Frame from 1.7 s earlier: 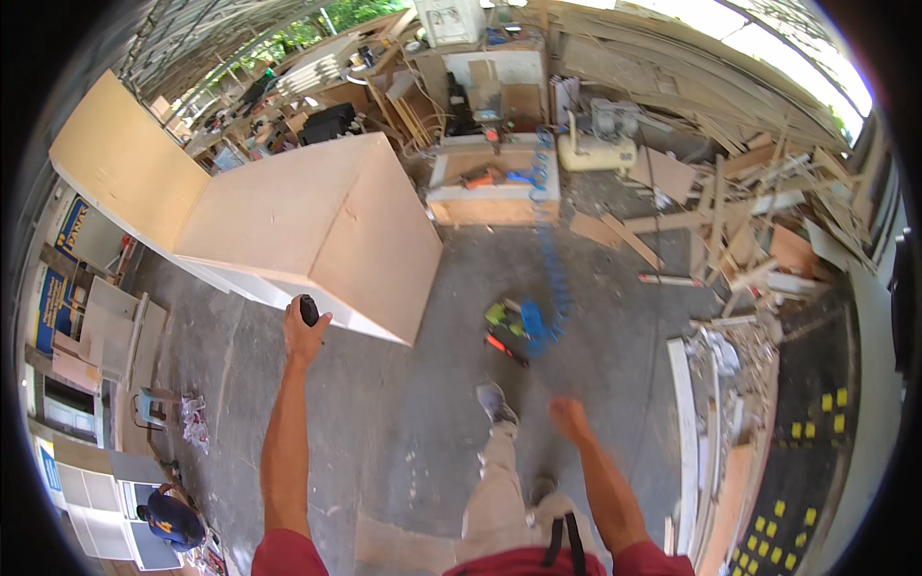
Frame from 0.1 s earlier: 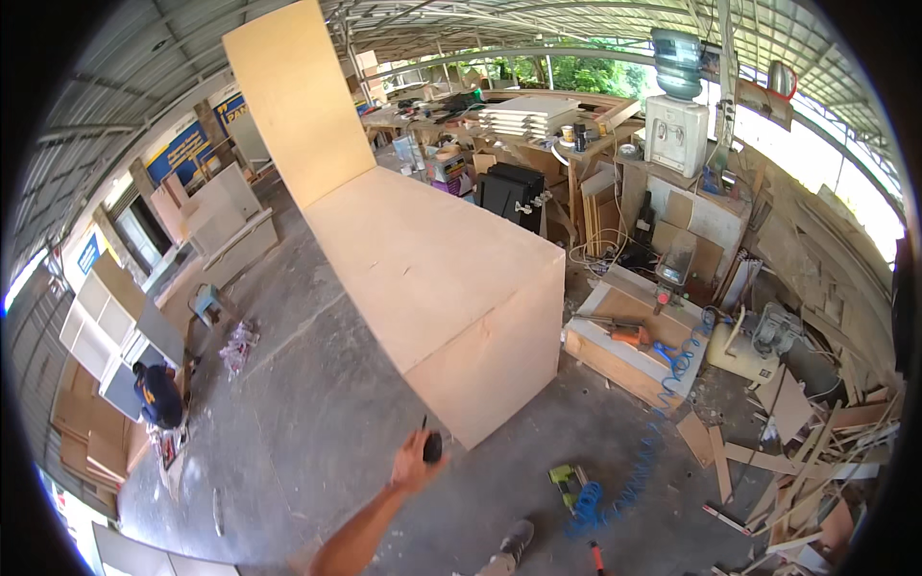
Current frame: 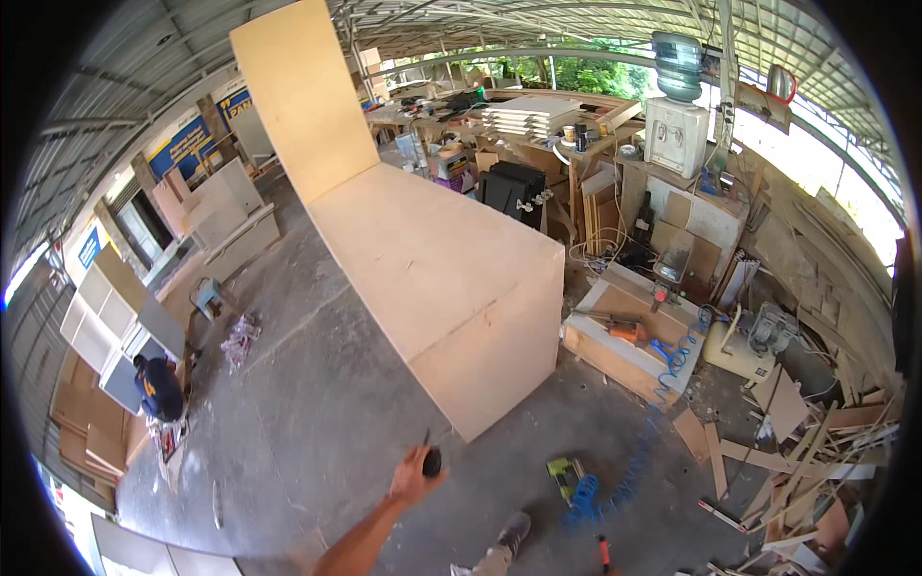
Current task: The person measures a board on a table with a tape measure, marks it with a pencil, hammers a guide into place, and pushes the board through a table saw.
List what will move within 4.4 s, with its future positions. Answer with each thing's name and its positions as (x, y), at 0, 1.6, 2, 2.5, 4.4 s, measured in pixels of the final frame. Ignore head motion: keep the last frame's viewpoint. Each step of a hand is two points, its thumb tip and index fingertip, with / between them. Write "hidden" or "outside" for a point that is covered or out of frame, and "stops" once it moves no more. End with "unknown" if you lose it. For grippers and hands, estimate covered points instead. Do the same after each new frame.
orange-handled claw hammer: (604, 552) outside outside hidden hidden
right hand: (594, 571)/(599, 572) outside unknown

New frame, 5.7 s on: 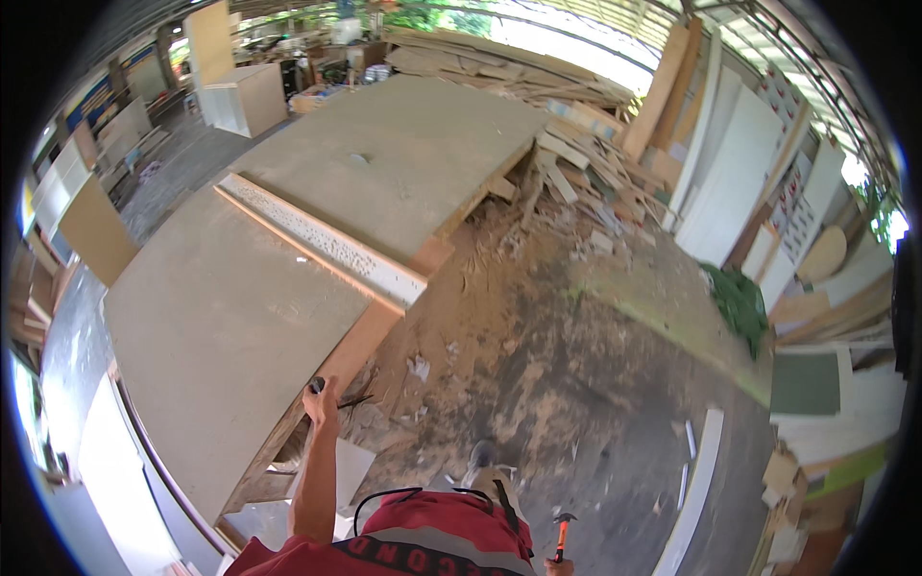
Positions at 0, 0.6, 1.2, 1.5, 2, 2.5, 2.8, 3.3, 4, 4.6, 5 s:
black and yellow tape measure: (317, 384) (355, 377) (363, 373) (367, 371) hidden hidden hidden (382, 373) hidden hidden hidden
orange-handled claw hammer: (562, 537) (504, 257) (449, 225) (436, 202) (366, 219) (365, 242) (349, 252) (312, 239) (315, 250) (277, 283) (257, 306)
T-shaped wooden saw guide with speckled white face: (320, 240) (319, 248) (315, 251) (305, 249) (292, 259) (290, 253) (282, 260) (282, 265) (273, 310) (275, 331) (247, 345)
left hand: (335, 380)/(328, 385) (360, 376)/(351, 372) (361, 379)/(348, 375) (371, 363)/(357, 361) (374, 323)/(364, 326) (379, 323)/(376, 320) (373, 334)/(375, 332) (371, 341)/(378, 344) (389, 484)/(392, 487) (414, 527)/(410, 527) (382, 509)/(384, 511)
right hand: (546, 555)/(554, 555) (505, 288)/(508, 293) (452, 254)/(453, 251) (442, 232)/(437, 234) (381, 237)/(381, 247) (357, 262)/(360, 269) (349, 260)/(351, 268) (311, 247)/(311, 256) (312, 257)/(313, 265) (275, 290)/(277, 297) (261, 312)/(263, 320)

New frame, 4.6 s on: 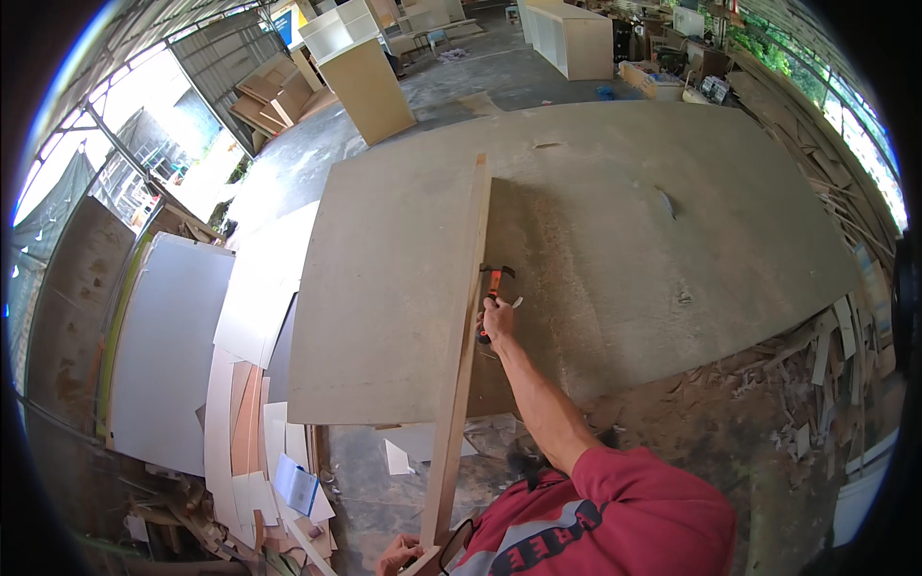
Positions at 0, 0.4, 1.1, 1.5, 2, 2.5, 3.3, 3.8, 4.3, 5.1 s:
black and yellow tape measure: hidden hidden hidden hidden hidden (362, 488) (473, 489) (606, 416) (742, 383) (781, 312)
orange-handled claw hammer: (493, 292) (458, 303) (525, 379) (540, 422) (565, 363) (609, 338) (596, 332) stops
T-shaped wooden saw guide with speckled white face: (467, 324) (429, 322) (437, 285) (446, 283) (451, 287) (443, 265) stops
left hand: (419, 546)/(419, 540) (411, 524)/(413, 523) (477, 442)/(445, 429) (488, 443)/(455, 424) (479, 435)/(453, 423) (363, 453)/(370, 459) (474, 465)/(479, 467) (596, 387)/(594, 370) (735, 370)/(735, 361) (717, 273)/(712, 268)
right hand: (487, 297)/(485, 305) (457, 311)/(456, 317) (535, 419)/(530, 389) (560, 450)/(555, 425) (581, 398)/(583, 373) (614, 371)/(624, 349) (604, 364)/(613, 346) (612, 443)/(625, 389) (734, 393)/(749, 369) (772, 314)/(776, 308)

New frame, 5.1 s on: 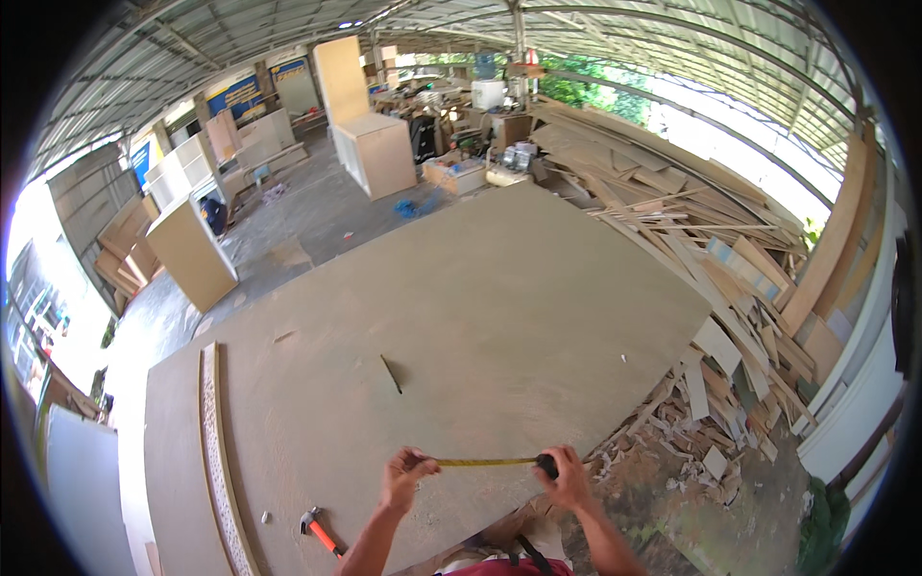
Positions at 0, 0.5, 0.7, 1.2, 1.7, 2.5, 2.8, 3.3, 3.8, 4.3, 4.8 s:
black and yellow tape measure: (546, 465) (569, 386) (547, 392) (496, 374) (475, 348) (454, 353) stops
left hand: (428, 463)/(421, 459) (255, 480)/(248, 480) (270, 479)/(262, 480) (335, 446)/(339, 446) (319, 433)/(323, 434) (296, 445)/(299, 443) (293, 443)/(295, 442) (288, 443)/(290, 441) (231, 555)/(209, 557) (241, 568)/(215, 574) (239, 569)/(214, 573)
right hand: (535, 469)/(547, 454) (569, 395)/(566, 389) (547, 395)/(544, 391) (490, 378)/(487, 374) (475, 356)/(472, 350) (448, 360)/(445, 355) stops

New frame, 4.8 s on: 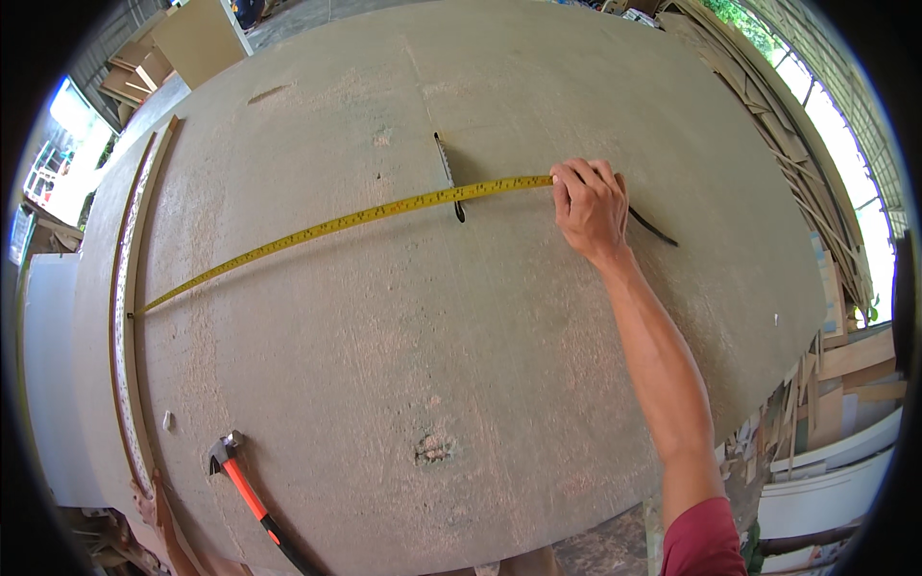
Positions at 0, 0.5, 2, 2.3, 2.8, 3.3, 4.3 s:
right hand: (561, 180)/(560, 176) (561, 183)/(557, 179) (545, 184)/(546, 185) stops

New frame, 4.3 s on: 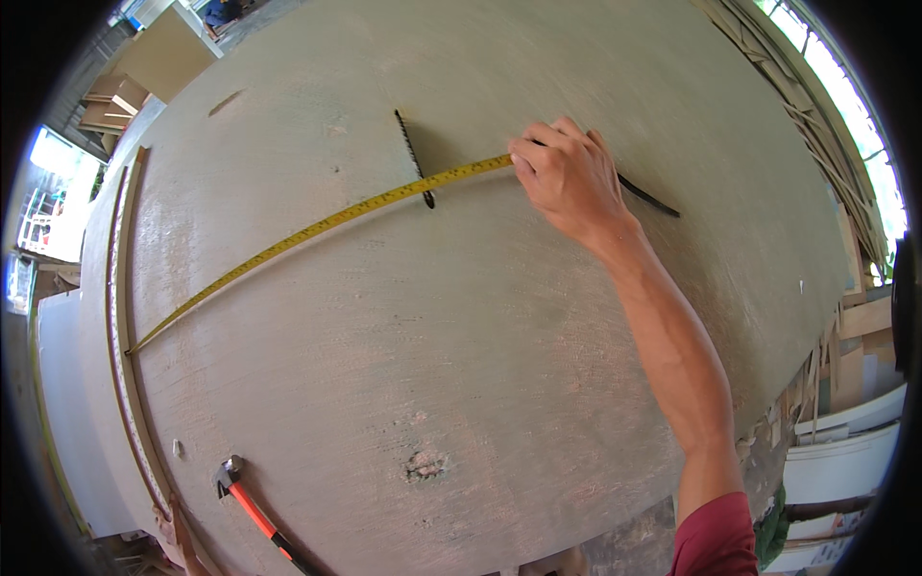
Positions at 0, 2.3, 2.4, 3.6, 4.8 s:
black and yellow tape measure: (546, 154) (159, 516) stops
orange-handled claw hammer: (259, 520) (259, 520) (259, 520) (130, 458) (99, 312)
T-shaped wooden saw guide with speckled white face: (120, 337) (168, 375) (167, 375) (176, 358) (176, 358)
left hand: (173, 495)/(154, 497) (203, 479)/(173, 478) (204, 480)/(172, 480) (172, 440)/(150, 419) unknown
right hand: (525, 160)/(527, 162) (235, 478)/(231, 462) (270, 488)/(270, 479) (166, 476)/(165, 453) (129, 319)/(122, 288)

